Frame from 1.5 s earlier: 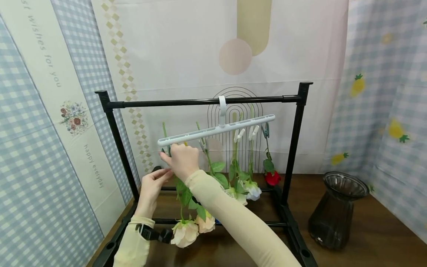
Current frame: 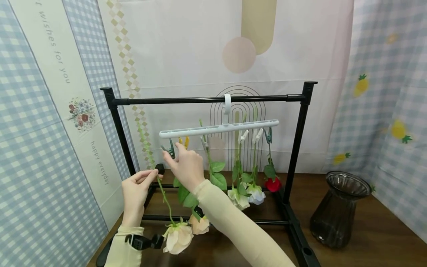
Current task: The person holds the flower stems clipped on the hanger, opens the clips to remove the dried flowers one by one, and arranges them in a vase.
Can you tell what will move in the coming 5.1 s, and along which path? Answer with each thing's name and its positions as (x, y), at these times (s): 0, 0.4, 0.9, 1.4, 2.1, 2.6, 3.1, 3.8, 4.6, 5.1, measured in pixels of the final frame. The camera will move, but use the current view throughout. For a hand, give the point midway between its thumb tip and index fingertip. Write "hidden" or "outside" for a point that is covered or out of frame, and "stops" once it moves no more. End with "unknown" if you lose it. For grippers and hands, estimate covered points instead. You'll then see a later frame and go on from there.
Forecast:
peach rose with bare stem: (175, 230) (178, 238) (205, 245) (236, 249) (328, 160) (402, 89) (387, 109) (359, 137) (320, 154) (320, 154)
left hand: (161, 170) (169, 173) (210, 181) (247, 190) (294, 194) (324, 202) (334, 210) (327, 211) stops
right hand: (171, 148) (177, 163) (207, 179) (244, 189) unknown

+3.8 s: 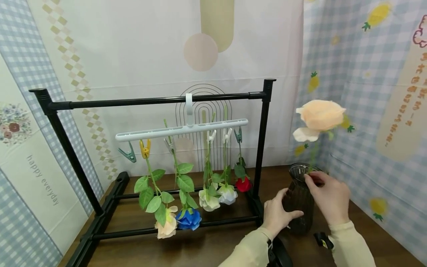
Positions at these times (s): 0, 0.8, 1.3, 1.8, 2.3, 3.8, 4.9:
peach rose with bare stem: (319, 126) (287, 146) stops
left hand: (298, 198) (297, 196) (296, 196) (279, 196) (224, 165) (152, 163) (154, 168)
right hand: (308, 174) (308, 172) (317, 163) (295, 162) (250, 161) (150, 149) (150, 148)

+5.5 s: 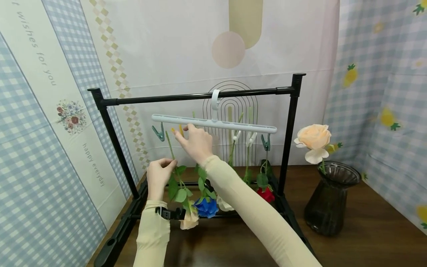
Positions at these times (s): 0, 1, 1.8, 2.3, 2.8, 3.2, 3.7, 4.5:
peach rose with leafy stem: (184, 199) (194, 209) (225, 227) (242, 233) (268, 229) (353, 229) (398, 133) (395, 106)
left hand: (178, 161) (190, 168) (230, 188) (250, 190) (263, 185) (296, 195) (308, 195) (323, 198)
right hand: (181, 131) (185, 167) (228, 185) (255, 185) (283, 173) (308, 167) (341, 151) (354, 152)

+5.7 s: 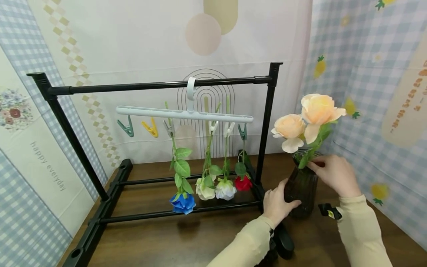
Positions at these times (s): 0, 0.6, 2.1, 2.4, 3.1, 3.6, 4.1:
peach rose with leafy stem: (318, 123) hidden (294, 148) stops
left hand: (295, 189) (293, 191) (265, 179) (234, 159) (170, 142) (177, 141) (177, 141)

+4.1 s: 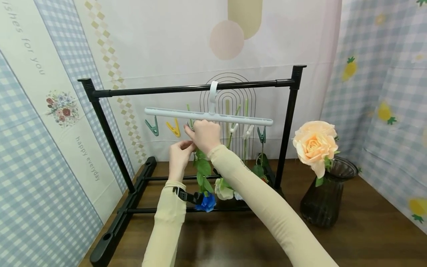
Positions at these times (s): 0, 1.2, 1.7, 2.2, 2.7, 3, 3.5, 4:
blue rose with leafy stem: (205, 182) (206, 191) (201, 197) (199, 210) (200, 221) (210, 227) (228, 228) (240, 229)
left hand: (198, 142) (197, 149) (194, 156) (195, 167) (201, 174) (215, 182) (232, 192) (242, 195)
right hand: (193, 131) (191, 133) (200, 134) (216, 163) (210, 172) (212, 178) (231, 190) (243, 190)

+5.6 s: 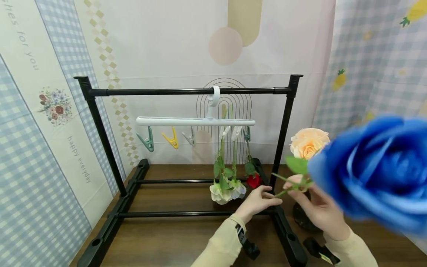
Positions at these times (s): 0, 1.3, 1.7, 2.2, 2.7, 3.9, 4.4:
blue rose with leafy stem: (357, 174) (363, 114) (336, 126) (323, 128) (317, 134) stops
left hand: (278, 193) (310, 190) (315, 196) (314, 196) (315, 196) (265, 180) (220, 145)
right hand: (290, 189) (338, 155) (329, 169) (329, 178) (327, 180) (279, 182) (241, 158)

